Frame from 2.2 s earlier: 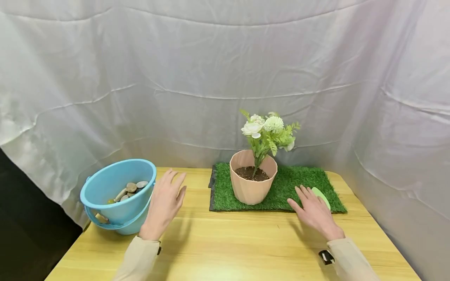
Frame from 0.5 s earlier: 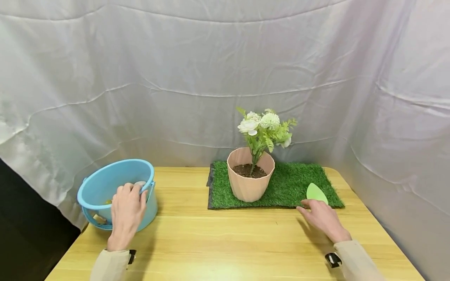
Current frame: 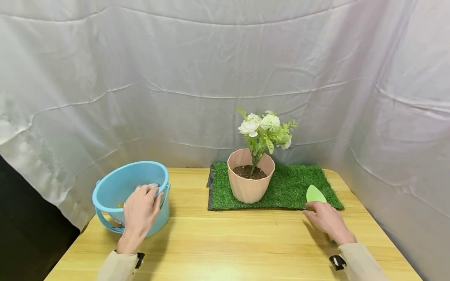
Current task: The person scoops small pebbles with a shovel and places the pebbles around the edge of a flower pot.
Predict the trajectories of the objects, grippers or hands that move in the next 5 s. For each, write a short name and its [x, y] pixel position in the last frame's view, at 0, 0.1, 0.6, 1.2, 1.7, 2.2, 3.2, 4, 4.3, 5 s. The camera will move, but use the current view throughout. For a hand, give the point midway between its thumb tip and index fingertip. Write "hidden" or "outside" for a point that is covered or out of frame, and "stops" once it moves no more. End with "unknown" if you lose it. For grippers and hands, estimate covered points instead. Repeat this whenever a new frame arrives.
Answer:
blue plastic bucket: [133, 197] [138, 198] [161, 199] [167, 200] [167, 200] [167, 200] [175, 204] [204, 209] [213, 211] [216, 212]
green shovel with yellow handle: [319, 199] [319, 199] [318, 200] [319, 201] [319, 201] [319, 201] [318, 203] [311, 188] [308, 187] [300, 180]
whitish oval pebble: hidden hidden [178, 189] [182, 189] [182, 189] [182, 189] [187, 192] [211, 196] [220, 197] [224, 198]
tan oval pebble: [171, 192] [171, 192] [171, 192] [171, 192] [171, 192] [171, 192] [176, 195] [201, 199] [210, 201] [213, 201]
pale gray elongated pebble: [161, 199] [161, 199] [161, 199] [161, 199] [161, 199] [161, 199] [167, 203] [191, 207] [199, 209] [203, 208]
left hand: [162, 194] [167, 195] [190, 196] [179, 191] [156, 181] [152, 174] [153, 174] [180, 182] [189, 183] [192, 184]
right hand: [306, 208] [307, 209] [311, 212] [318, 217] [318, 218] [318, 219] [325, 215] [319, 202] [318, 202] [311, 193]

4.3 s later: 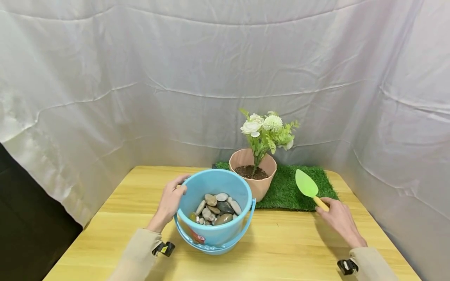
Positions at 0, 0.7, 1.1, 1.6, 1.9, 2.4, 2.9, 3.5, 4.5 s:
green shovel with yellow handle: [309, 188] [302, 181] [286, 177] [266, 175] [252, 182] [241, 190] [235, 203] [234, 199] [227, 191]
whitish oval pebble: [221, 197] [226, 198] [226, 198] [226, 198] [226, 198] [226, 198] [226, 198] [223, 194] [213, 184]
right hand: [319, 203] [312, 194] [301, 191] [284, 190] [272, 193] [256, 194] [253, 201] [249, 195] [242, 199]

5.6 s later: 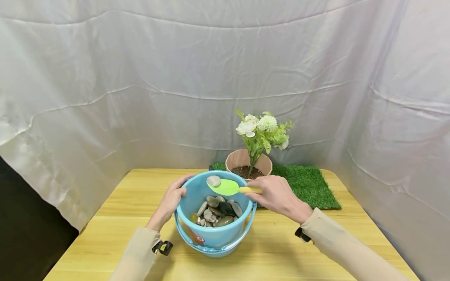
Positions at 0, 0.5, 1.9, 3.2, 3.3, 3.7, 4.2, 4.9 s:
green shovel with yellow handle: [229, 187] [234, 184] [254, 167] [251, 166] [250, 165] [243, 167] [234, 170] [225, 186]
whitish oval pebble: [214, 181] [217, 177] [242, 161] [242, 171] stops
right hand: [246, 192] [252, 188] [265, 171] [265, 172] [264, 172] [259, 173] [252, 177] [245, 189]

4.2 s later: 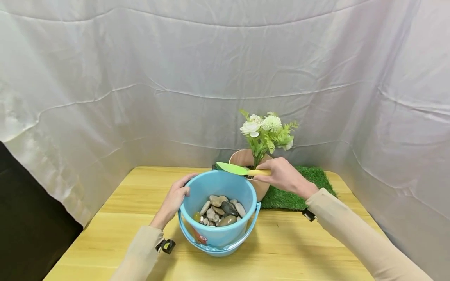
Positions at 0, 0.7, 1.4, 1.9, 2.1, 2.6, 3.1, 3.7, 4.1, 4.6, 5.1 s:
green shovel with yellow handle: [237, 169] [229, 186] [228, 195] [228, 206] [228, 207] [227, 202] [226, 200] [226, 194] [227, 191] stops
tan oval pebble: [215, 201] [215, 201] [215, 201] [215, 201] [215, 201] [217, 198] [217, 196] [215, 190] [216, 187] [215, 185] [212, 185]
right hand: [255, 177] [248, 189] [247, 196] [246, 202] [245, 203] [240, 202] [240, 201] [244, 199] [246, 196] stops

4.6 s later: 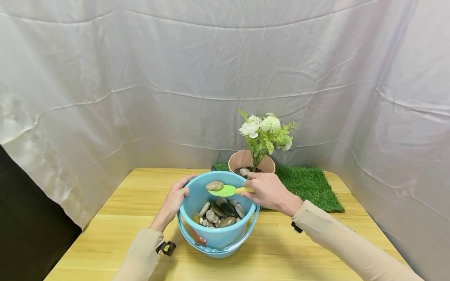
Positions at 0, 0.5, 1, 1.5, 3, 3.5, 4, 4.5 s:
green shovel with yellow handle: [226, 190] [225, 191] [231, 185] [237, 182] [261, 169] [255, 172] [255, 174] [259, 171]
tan oval pebble: [214, 186] [212, 186] [217, 180] [221, 177] [249, 163] [244, 169] [241, 172] [241, 170]
right hand: [248, 197] [249, 195] [253, 187] [258, 185] [279, 173] [273, 174] stops

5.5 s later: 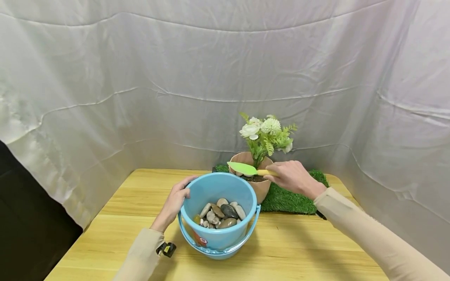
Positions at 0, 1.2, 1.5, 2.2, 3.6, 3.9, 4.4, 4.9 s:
green shovel with yellow handle: [247, 169] [222, 193] [222, 200] [219, 207] [214, 198] [219, 204] [217, 205] [214, 206]
right hand: [270, 178] [245, 195] [244, 200] [235, 198] [230, 193] [234, 196] [229, 195] [223, 196]

